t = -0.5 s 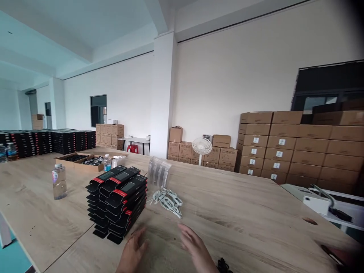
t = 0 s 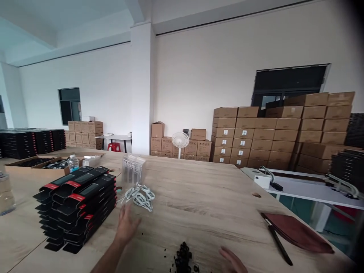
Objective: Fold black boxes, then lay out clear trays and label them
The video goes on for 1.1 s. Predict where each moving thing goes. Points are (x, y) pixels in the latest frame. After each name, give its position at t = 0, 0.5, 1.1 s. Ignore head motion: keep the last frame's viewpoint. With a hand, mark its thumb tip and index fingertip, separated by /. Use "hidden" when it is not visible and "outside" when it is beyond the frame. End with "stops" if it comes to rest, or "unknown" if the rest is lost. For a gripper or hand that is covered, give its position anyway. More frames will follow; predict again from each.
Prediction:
pile of small black parts: (183, 258) (183, 258) (195, 259)
left hand: (138, 215)/(132, 202) (148, 215)/(145, 209) (199, 256)/(200, 257)

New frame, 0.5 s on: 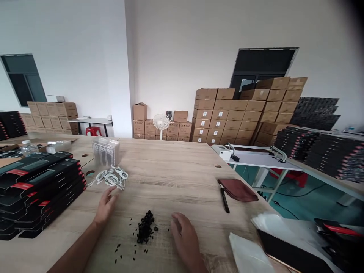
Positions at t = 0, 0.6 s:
pile of small black parts: (146, 227) (154, 222)
left hand: (116, 193)/(116, 187) (160, 218)/(161, 219)

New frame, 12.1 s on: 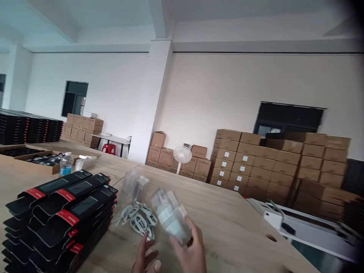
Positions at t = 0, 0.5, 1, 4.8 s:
stack of clear plastic trays: (171, 216) outside outside outside

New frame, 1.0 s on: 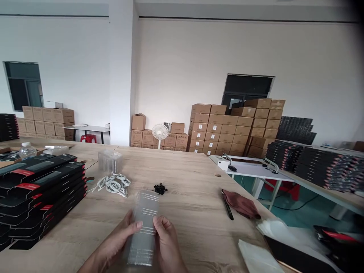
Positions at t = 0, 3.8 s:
stack of clear plastic trays: (143, 229) (89, 231)
left hand: (142, 220)/(146, 208) (93, 253)/(98, 213)
right hand: (156, 217)/(156, 230) (102, 233)/(99, 237)

